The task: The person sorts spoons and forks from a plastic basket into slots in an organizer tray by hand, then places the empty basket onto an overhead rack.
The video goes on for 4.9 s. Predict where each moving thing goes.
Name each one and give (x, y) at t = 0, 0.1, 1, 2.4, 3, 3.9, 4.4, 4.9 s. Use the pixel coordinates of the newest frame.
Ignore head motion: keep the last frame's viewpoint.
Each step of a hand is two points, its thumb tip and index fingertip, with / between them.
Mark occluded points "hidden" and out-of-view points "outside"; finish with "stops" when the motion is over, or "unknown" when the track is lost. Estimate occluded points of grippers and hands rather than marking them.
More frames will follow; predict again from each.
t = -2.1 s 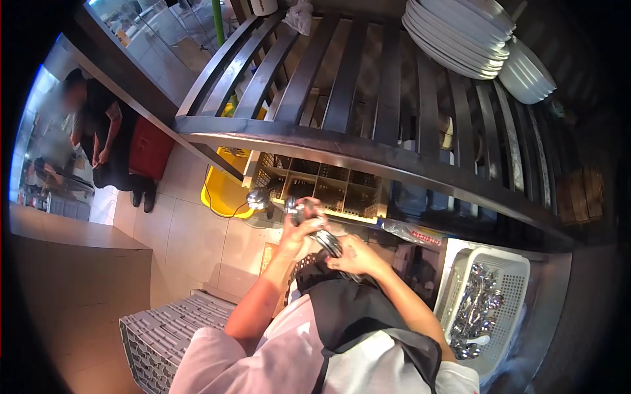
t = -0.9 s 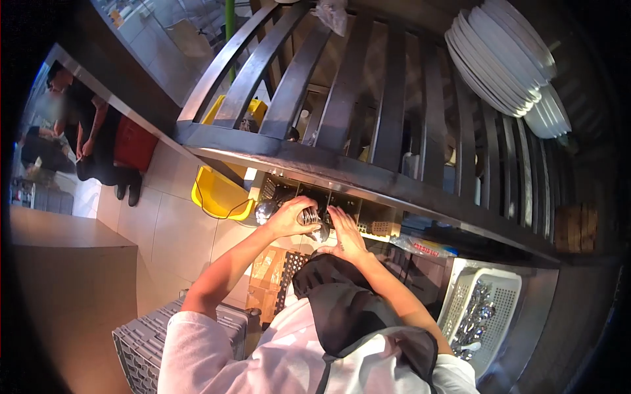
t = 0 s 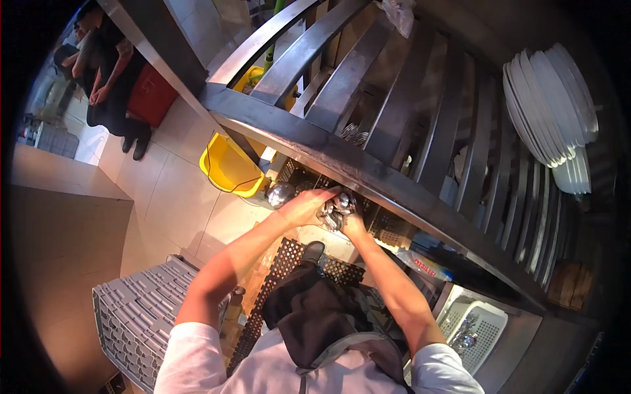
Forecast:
bunch of steel spoons: (336, 209) (329, 211) (328, 218) stops
small steel ladle: hidden hidden hidden (478, 360) (492, 337) (244, 319) (205, 283) (265, 166)
round steel ladle: hidden hidden hidden hidden hidden (353, 201) (282, 196) (293, 209)
left hand: (331, 219)/(339, 191) (324, 220)/(334, 192) (343, 251)/(349, 206) (490, 353)/(499, 344) (516, 326)/(516, 317) (232, 306)/(236, 286) (182, 281)/(187, 258) (272, 151)/(249, 149)
right hand: (339, 196)/(335, 194) (328, 202)/(326, 199) (382, 300)/(395, 283) (493, 358)/(501, 353) (467, 350)/(465, 345) (388, 203)/(397, 192) (292, 194)/(292, 181) (371, 263)/(375, 251)

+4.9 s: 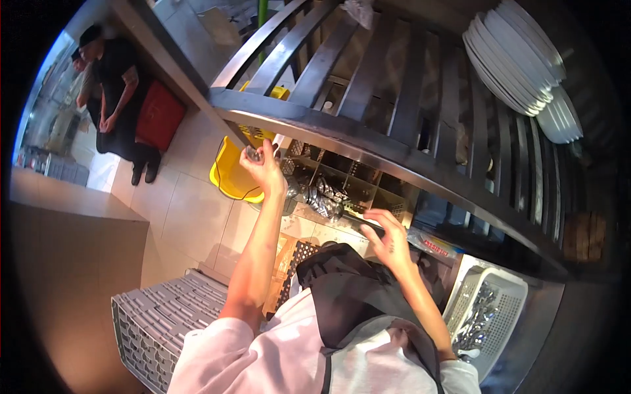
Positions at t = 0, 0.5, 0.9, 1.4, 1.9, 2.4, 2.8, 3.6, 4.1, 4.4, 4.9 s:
bunch of steel serving spoons: hidden hidden hidden hidden (466, 301) (506, 313) (511, 305) (509, 342) (519, 311) (514, 320) (454, 297)
left hand: (268, 140)/(250, 143) (322, 128)/(316, 121) (358, 173)/(350, 158) (486, 303)/(493, 295) (490, 309)/(494, 303) (514, 309)/(516, 298) (523, 299)/(517, 298) (530, 328)/(517, 338) (543, 289)/(537, 295) (530, 306)/(527, 309) (464, 290)/(465, 281)
right hand: (367, 226)/(369, 215) (473, 311)/(475, 307) (479, 309)/(481, 310) (478, 303)/(486, 300) (471, 296)/(473, 297) (509, 325)/(510, 319) (477, 352)/(479, 350) (522, 333)/(531, 332) (441, 360)/(449, 356) (470, 356)/(481, 351) (453, 324)/(448, 319)

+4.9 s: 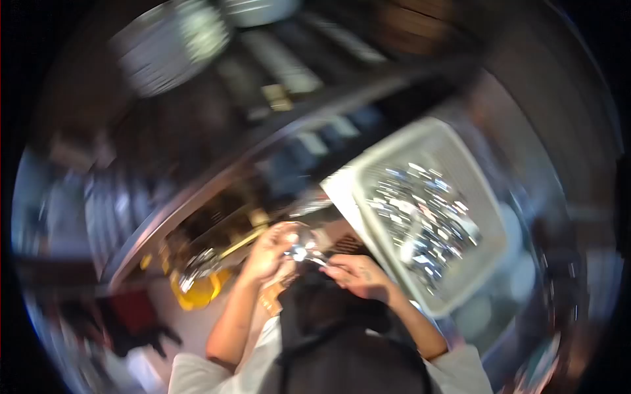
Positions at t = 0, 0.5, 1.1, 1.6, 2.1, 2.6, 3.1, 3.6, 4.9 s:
bunch of steel serving spoons: (299, 250) (150, 295) hidden hidden hidden hidden hidden hidden hidden
bunch of steel tablespoons: hidden hidden hidden (455, 208) (447, 209) (451, 207) (414, 219) (399, 204) (429, 194)
left hand: (296, 237)/(299, 224) (143, 298)/(138, 291) (192, 277)/(185, 261) (191, 246)/(187, 235) (279, 222)/(280, 211) (455, 188)/(455, 190) (434, 189)/(422, 190) (403, 162)/(401, 181) (434, 150)/(432, 166)
right hand: (331, 269)/(327, 266) (275, 277)/(272, 262) (298, 270)/(299, 255) (463, 201)/(469, 201) (456, 198)/(457, 196) (477, 184)/(475, 177) (429, 192)/(425, 184) (435, 182)/(440, 179) (477, 175)/(476, 170)

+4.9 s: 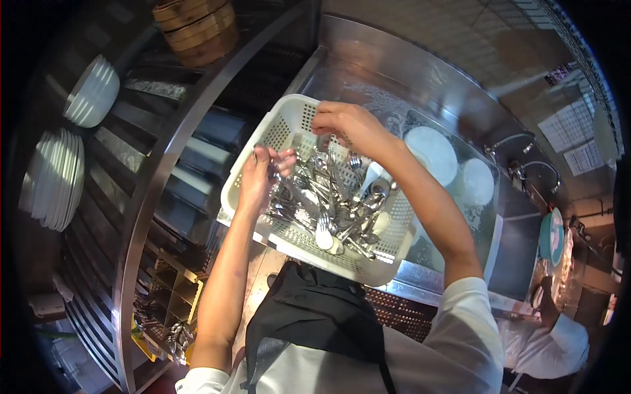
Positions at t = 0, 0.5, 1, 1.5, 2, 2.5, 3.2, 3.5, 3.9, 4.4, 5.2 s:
bunch of steel tablespoons: (286, 183) (306, 201) (311, 200) (313, 206) (280, 208) (299, 204) (275, 198) (268, 197) (269, 198) (270, 202) (294, 213)
left hand: (259, 142)/(278, 154) (305, 153)/(310, 161) (310, 150)/(323, 163) (317, 153)/(327, 166) (268, 149)/(284, 164) (294, 151)/(310, 166) (271, 148)/(272, 156) (257, 145)/(264, 155) (254, 147)/(260, 156) (255, 152)/(260, 164) (269, 165)/(285, 169)
right hand: (328, 132)/(322, 127) (376, 196)/(378, 188) (363, 163)/(361, 158) (338, 159)/(343, 147) (397, 198)/(399, 189) (340, 171)/(335, 166) (343, 235)/(342, 202) (355, 218)/(353, 205) (355, 230)/(352, 213) (347, 221)/(350, 213) (313, 175)/(329, 161)

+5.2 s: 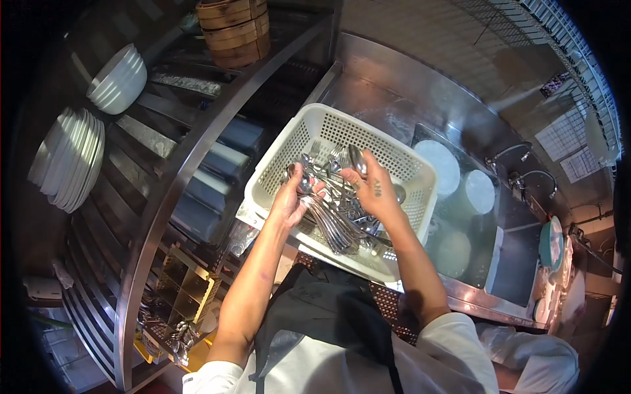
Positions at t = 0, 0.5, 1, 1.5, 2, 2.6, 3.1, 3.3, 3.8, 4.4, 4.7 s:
bunch of steel tablespoons: (317, 208) (318, 212) (294, 199) (266, 195) (234, 219) (270, 225) (264, 262) (247, 256) (270, 231) (229, 249) (226, 261)
left hand: (298, 162)/(311, 168) (315, 163)/(326, 172) (287, 154)/(289, 161) (239, 156)/(238, 158) (196, 187)/(202, 185) (245, 183)/(257, 184) (244, 217)/(263, 215) (231, 225)/(240, 213) (266, 204)/(273, 194) (191, 220)/(207, 208) (202, 232)/(206, 230)
right hand: (343, 168)/(356, 159) (315, 203)/(323, 181) (380, 196)/(382, 195) (369, 240)/(372, 235) (394, 222)/(399, 218) (350, 182)/(340, 178) (330, 231)/(333, 224) (348, 237)/(347, 229) (294, 196)/(308, 206) (281, 184)/(289, 183) (282, 209)/(288, 199)

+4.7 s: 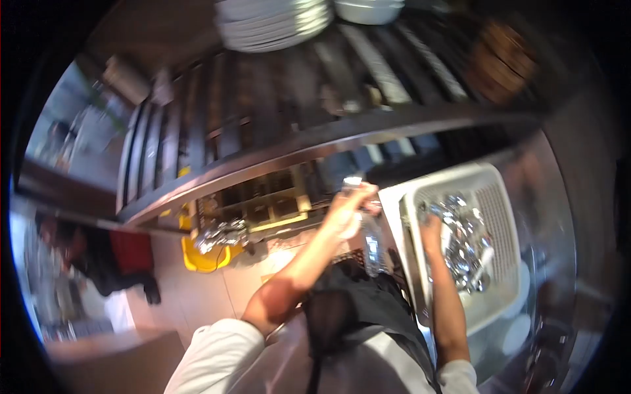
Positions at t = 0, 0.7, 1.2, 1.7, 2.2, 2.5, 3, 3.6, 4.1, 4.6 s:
bunch of steel tablespoons: (367, 225) (319, 231) (230, 236) (196, 216) (217, 213) (220, 219) hidden hidden hidden hidden
bunch of steel forks: hidden hidden hidden hidden hidden hidden hidden (446, 230) (425, 226) (489, 228)
left hand: (371, 186)/(372, 186) (323, 190)/(336, 191) (218, 218)/(218, 214) (182, 216)/(172, 216) (223, 213)/(219, 200) (233, 218)/(227, 204) (226, 210)/(226, 206) (246, 222)/(241, 211) (277, 218)/(273, 203) (459, 200)/(462, 188)
right hand: (415, 218)/(422, 215) (328, 229)/(322, 192) (252, 252)/(251, 225) (222, 216)/(221, 193) (269, 225)/(269, 216) (278, 237)/(278, 226) (431, 225)/(433, 223) (448, 196)/(452, 196) (429, 204)/(432, 202) (504, 212)/(503, 204)

